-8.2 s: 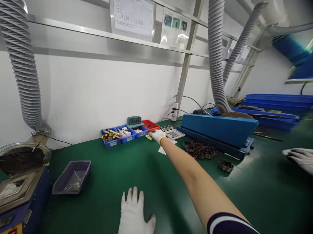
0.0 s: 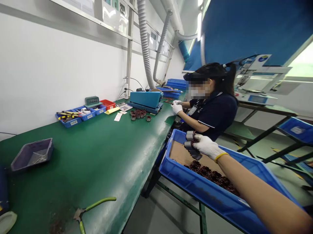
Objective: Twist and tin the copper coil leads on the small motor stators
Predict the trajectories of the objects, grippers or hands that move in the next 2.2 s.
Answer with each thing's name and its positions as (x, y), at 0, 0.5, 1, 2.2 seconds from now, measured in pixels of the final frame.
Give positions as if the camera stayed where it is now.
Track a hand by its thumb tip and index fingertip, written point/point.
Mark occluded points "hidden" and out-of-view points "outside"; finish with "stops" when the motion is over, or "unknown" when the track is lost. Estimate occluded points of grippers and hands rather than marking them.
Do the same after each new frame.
bunch of copper-wound stators: (193, 145) (123, 141) (103, 161) (103, 161)
single copper-wound stator: hidden hidden (105, 171) outside
right hand: (192, 146)/(187, 140) (121, 148)/(118, 142) (120, 161)/(113, 150) outside

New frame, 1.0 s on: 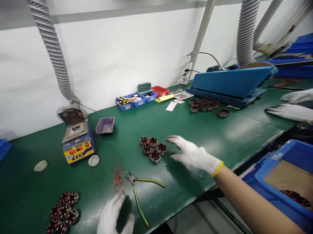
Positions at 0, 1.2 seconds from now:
single copper-wound stator: (155, 156) outside
left hand: (126, 210)/(126, 195) (101, 184)/(83, 176)
right hand: (172, 153)/(165, 140) outside

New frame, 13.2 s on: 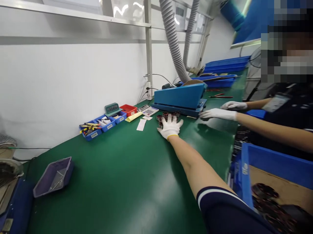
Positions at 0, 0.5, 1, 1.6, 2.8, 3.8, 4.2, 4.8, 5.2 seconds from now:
small cluster of copper-wound stators: (163, 121) (161, 124) (123, 188) (106, 207) stops
single copper-wound stator: hidden hidden hidden (136, 199) outside outside outside outside outside
right hand: (158, 128)/(163, 118) (160, 128)/(161, 123) (126, 207)/(120, 184) (126, 211)/(128, 193) outside outside outside outside outside

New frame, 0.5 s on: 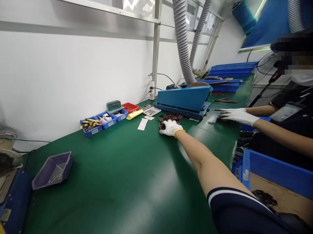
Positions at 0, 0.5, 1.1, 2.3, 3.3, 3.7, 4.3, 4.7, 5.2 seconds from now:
small cluster of copper-wound stators: (163, 125) (123, 186) (105, 204) stops
single copper-wound stator: hidden hidden (135, 198) outside outside outside outside stops
right hand: (162, 129)/(164, 124) (125, 205)/(119, 182) (125, 209)/(127, 191) outside outside outside outside outside outside

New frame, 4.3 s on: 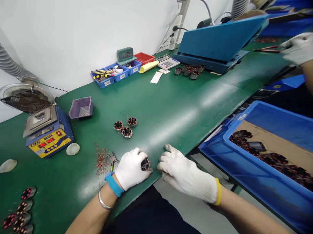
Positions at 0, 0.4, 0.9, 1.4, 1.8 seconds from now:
left hand: (148, 168)/(147, 161) (150, 166)/(146, 160) (149, 167)/(148, 161) (147, 163)/(149, 163) (146, 159)/(148, 163)
right hand: (162, 171)/(162, 172) (152, 161)/(151, 164) (154, 157)/(153, 158) (154, 158)/(155, 161) (153, 170)/(155, 176)

